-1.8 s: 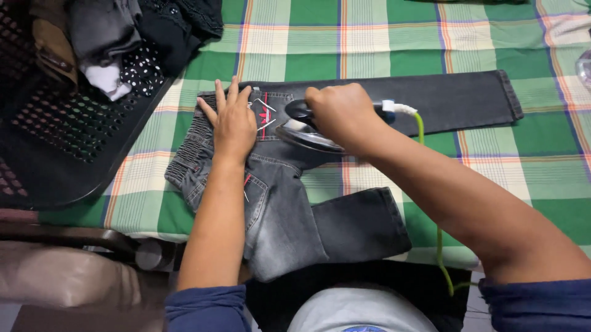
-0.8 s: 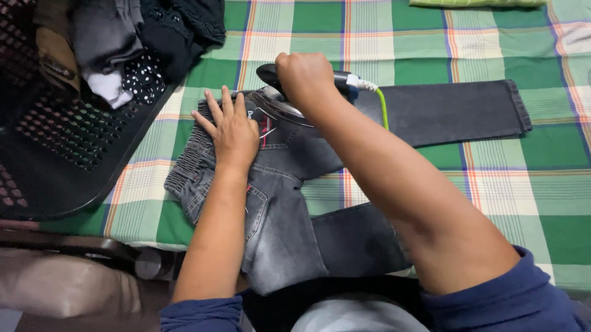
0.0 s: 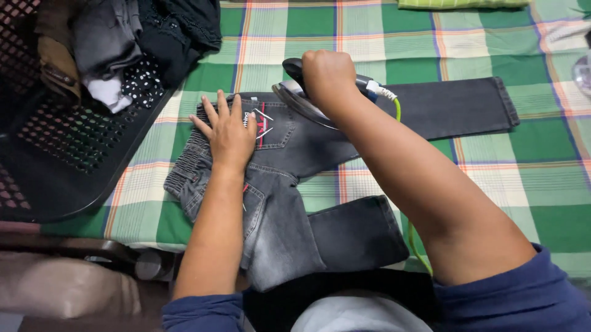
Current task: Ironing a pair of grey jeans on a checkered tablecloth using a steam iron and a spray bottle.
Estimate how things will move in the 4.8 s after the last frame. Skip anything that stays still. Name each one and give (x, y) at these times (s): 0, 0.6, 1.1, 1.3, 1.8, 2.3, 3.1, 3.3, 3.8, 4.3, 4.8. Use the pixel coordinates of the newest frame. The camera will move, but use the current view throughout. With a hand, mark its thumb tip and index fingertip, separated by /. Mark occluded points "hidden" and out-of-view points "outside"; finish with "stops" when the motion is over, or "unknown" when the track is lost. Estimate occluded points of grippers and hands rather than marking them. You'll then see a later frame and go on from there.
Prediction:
black and silver steam iron: (325, 95) (316, 101) (320, 98) (335, 98) (355, 101) (323, 100) (324, 97) (313, 89) (321, 88) (342, 96) (357, 106)
left hand: (252, 117)/(238, 97) (263, 118)/(257, 96) (263, 119)/(250, 92) (263, 119)/(250, 92) (263, 117)/(250, 92) (266, 119)/(263, 94) (265, 118)/(256, 91) (265, 118)/(247, 91) (265, 116)/(244, 88) (270, 114)/(249, 87) (275, 116)/(267, 91)
right hand: (319, 75)/(315, 76) (307, 81)/(304, 83) (314, 77)/(310, 77) (328, 77)/(324, 75) (352, 81)/(348, 77) (312, 75)/(310, 79) (308, 78)/(309, 78) (297, 70)/(297, 72) (311, 72)/(309, 74) (331, 78)/(330, 76) (341, 99)/(343, 87)

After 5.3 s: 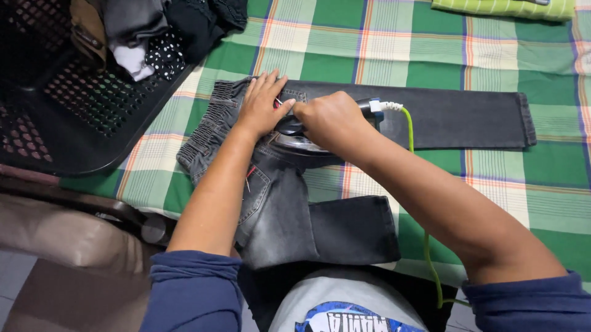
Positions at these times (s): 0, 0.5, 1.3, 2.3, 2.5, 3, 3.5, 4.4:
black and silver steam iron: (325, 131) (342, 145) (372, 159) (311, 103) (319, 109) (340, 93) (351, 88) (372, 91)
left hand: (293, 104)/(286, 78) (295, 104)/(285, 79) (296, 102)/(286, 81) (215, 78)/(236, 65) (220, 81)/(242, 67) (266, 101)/(262, 80) (279, 104)/(269, 81) (292, 96)/(282, 74)
right hand: (313, 128)/(307, 117) (329, 136)/(325, 128) (364, 159)/(360, 141) (299, 89)/(298, 84) (308, 105)/(304, 94) (326, 70)/(326, 72) (344, 68)/(342, 68) (363, 72)/(366, 66)

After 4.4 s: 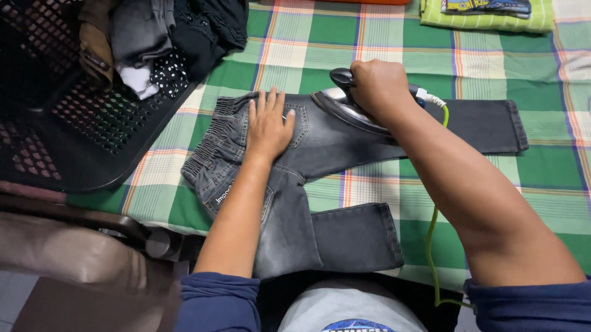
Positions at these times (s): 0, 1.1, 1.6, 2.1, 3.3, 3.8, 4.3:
black and silver steam iron: (369, 104) (314, 116) (309, 116) (303, 112) (315, 106) (329, 100) (350, 95)
left hand: (293, 111)/(282, 90) (215, 97)/(236, 82) (213, 90)/(236, 82) (215, 91)/(237, 81) (234, 98)/(243, 86) (272, 116)/(270, 95) (278, 116)/(278, 93)
right hand: (359, 86)/(362, 80) (301, 95)/(299, 95) (295, 96)/(293, 97) (291, 91)/(289, 93) (302, 86)/(300, 86) (319, 74)/(319, 78) (347, 75)/(344, 78)

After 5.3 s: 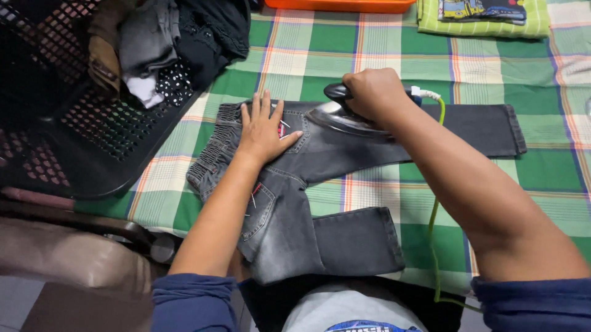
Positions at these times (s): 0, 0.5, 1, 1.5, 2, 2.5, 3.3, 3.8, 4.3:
black and silver steam iron: (364, 111) (342, 138) (327, 146) (337, 156) (368, 166) (368, 169) (362, 139) (370, 137) (333, 108)
left hand: (301, 135)/(281, 103) (296, 132)/(288, 106) (288, 122)/(288, 105) (293, 127)/(286, 104) (293, 127)/(285, 104) (307, 127)/(305, 107) (296, 116)/(296, 98) (293, 128)/(288, 107) (285, 126)/(274, 103)
right hand: (354, 100)/(355, 91) (331, 139)/(327, 127) (315, 143)/(309, 131) (324, 149)/(320, 141) (361, 167)/(355, 154) (364, 167)/(354, 152) (353, 132)/(350, 119) (361, 127)/(361, 117) (322, 86)/(321, 89)

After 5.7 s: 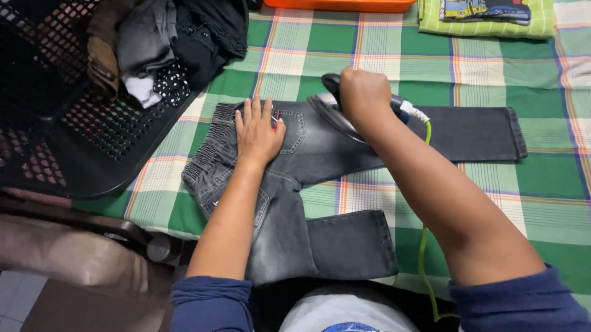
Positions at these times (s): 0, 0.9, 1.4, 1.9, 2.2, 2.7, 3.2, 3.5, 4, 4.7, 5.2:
black and silver steam iron: (358, 111) (302, 136) (334, 161) (358, 176) (365, 180) (362, 145) (346, 114) (346, 115) (341, 129) (351, 151) (334, 154)
left hand: (280, 123)/(269, 100) (241, 108)/(253, 91) (274, 118)/(280, 106) (285, 124)/(278, 102) (291, 124)/(276, 102) (290, 126)/(292, 102) (289, 126)/(280, 100) (290, 124)/(279, 99) (291, 123)/(276, 98) (288, 121)/(279, 101) (288, 119)/(280, 102)
right hand: (352, 83)/(351, 86) (288, 127)/(285, 121) (320, 148)/(318, 144) (352, 167)/(344, 158) (359, 176)/(351, 162) (355, 128)/(356, 126) (338, 89)/(336, 92) (341, 97)/(339, 95) (322, 107)/(313, 71) (332, 141)/(335, 116) (321, 152)/(305, 140)

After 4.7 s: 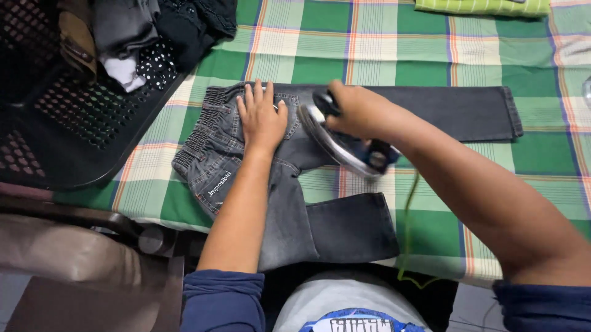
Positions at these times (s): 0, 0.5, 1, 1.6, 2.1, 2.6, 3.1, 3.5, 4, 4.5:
black and silver steam iron: (349, 134) (331, 138) (365, 143) (366, 119) (328, 103) (369, 148) (368, 104) (406, 126) (435, 125) (465, 138)
left hand: (281, 105)/(271, 84) (281, 103)/(272, 86) (294, 107)/(272, 86) (291, 109)/(290, 85) (293, 109)/(285, 83) (298, 100)/(283, 79) (332, 106)/(316, 81) (337, 105)/(317, 81) (369, 112)/(369, 85) (336, 96)/(317, 70)
right hand: (329, 124)/(331, 98) (317, 137)/(300, 124) (358, 146)/(342, 138) (349, 109)/(348, 83) (319, 77)/(301, 44) (365, 123)/(347, 86) (362, 80)/(359, 37) (404, 95)/(401, 57) (432, 100)/(432, 64) (469, 113)/(476, 78)

